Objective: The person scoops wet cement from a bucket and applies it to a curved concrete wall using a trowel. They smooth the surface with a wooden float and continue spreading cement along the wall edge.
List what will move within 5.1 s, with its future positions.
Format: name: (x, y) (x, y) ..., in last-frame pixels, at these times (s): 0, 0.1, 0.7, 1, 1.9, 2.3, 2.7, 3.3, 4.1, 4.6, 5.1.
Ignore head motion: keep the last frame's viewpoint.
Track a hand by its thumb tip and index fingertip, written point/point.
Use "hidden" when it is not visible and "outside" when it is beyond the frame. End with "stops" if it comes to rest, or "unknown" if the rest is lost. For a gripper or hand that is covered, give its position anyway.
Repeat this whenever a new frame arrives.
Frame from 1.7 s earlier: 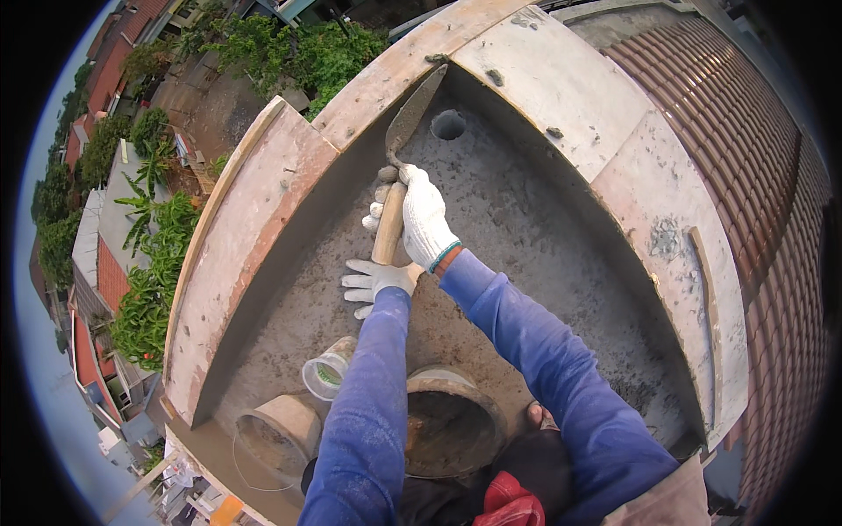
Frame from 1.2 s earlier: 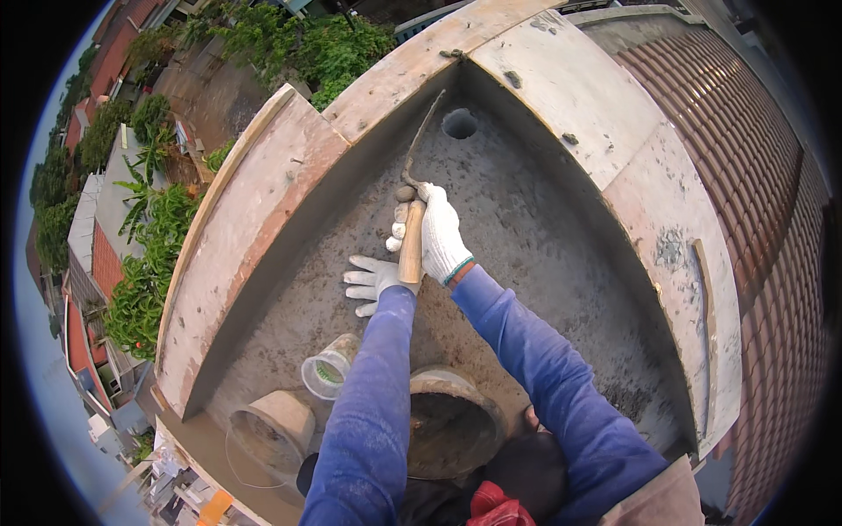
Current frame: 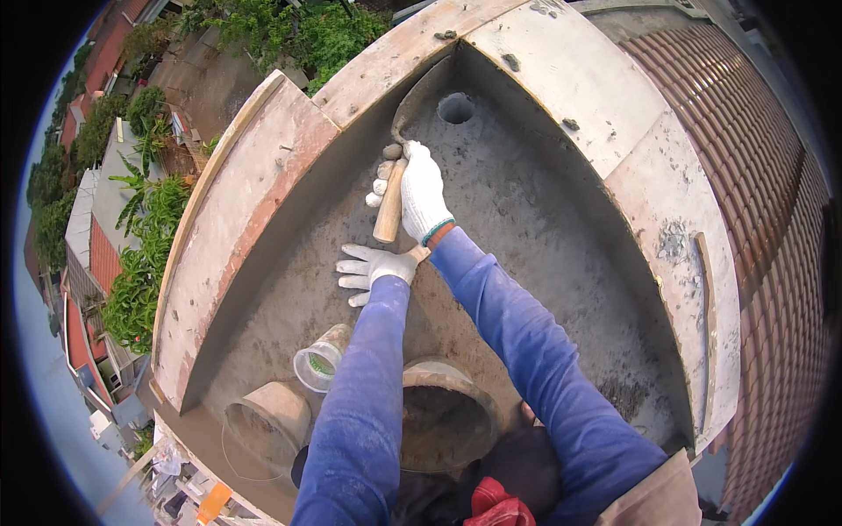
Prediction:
pointed trowel with wooden handle: (400, 141) (402, 142) (411, 126) (417, 137) (388, 128) (396, 134) (398, 138) (420, 135) (504, 152) (519, 129) (512, 136)
right hand: (411, 147)/(392, 157) (412, 144)/(393, 154) (426, 120)/(403, 135) (431, 132)/(408, 145) (398, 129)/(380, 139) (402, 137)/(383, 146) (407, 139)/(389, 149) (428, 131)/(412, 141) (483, 170)/(491, 178) (497, 149)/(504, 165) (497, 153)/(505, 167)

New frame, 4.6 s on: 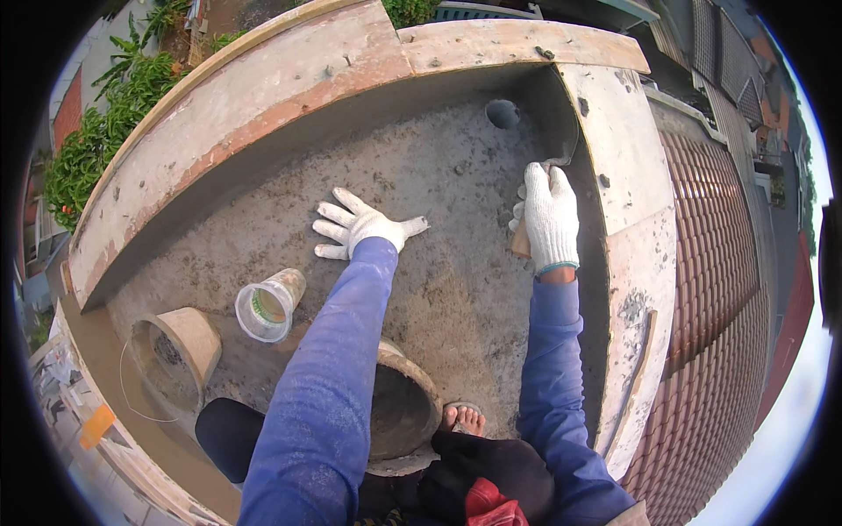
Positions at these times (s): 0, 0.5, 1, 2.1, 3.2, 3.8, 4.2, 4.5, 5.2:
pointed trowel with wooden handle: (558, 160) (542, 162) (548, 168) (537, 162) (568, 235) (518, 334) (530, 390) (442, 399) (445, 408)
bucket of wet cement: (391, 401) (391, 401) (391, 401) (391, 401) (391, 401) (391, 401) (391, 401) (372, 402) (394, 417)
right hand: (532, 167)/(527, 183) (524, 169)/(520, 184) (531, 180)/(523, 189) (520, 174)/(529, 182) (543, 248)/(547, 256) (505, 362)/(512, 359) (524, 416)/(533, 403) (473, 425)/(484, 416) (466, 433)/(475, 418)

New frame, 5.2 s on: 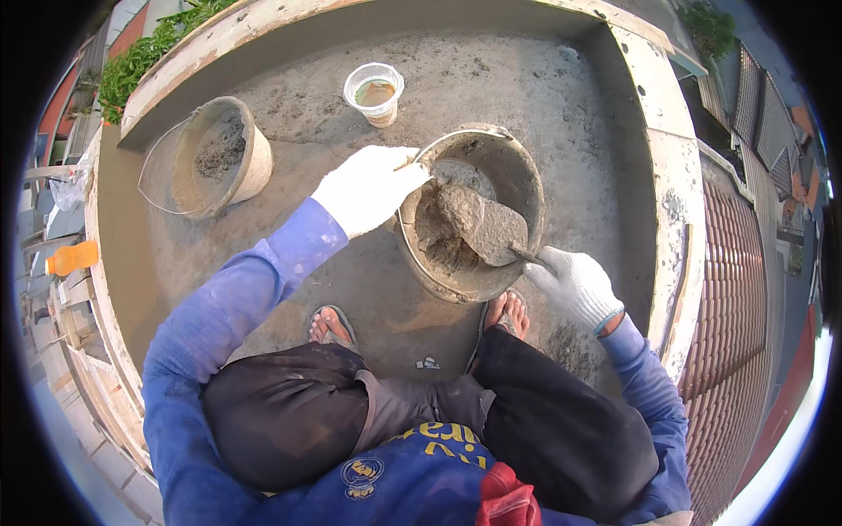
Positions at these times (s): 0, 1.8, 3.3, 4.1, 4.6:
pointed trowel with wooden handle: (513, 246) (468, 199) hidden (437, 245) (437, 245)
bucket of wet cement: (471, 214) (412, 210) stops
left hand: (423, 173)/(417, 177) (306, 236)/(308, 241) (382, 175)/(354, 160) (291, 194)/(256, 198) (280, 350)/(284, 344)
right hand: (534, 277)/(540, 269) (508, 266)/(504, 244) (562, 334)/(565, 330) (565, 339)/(583, 330) (588, 309)/(595, 301)

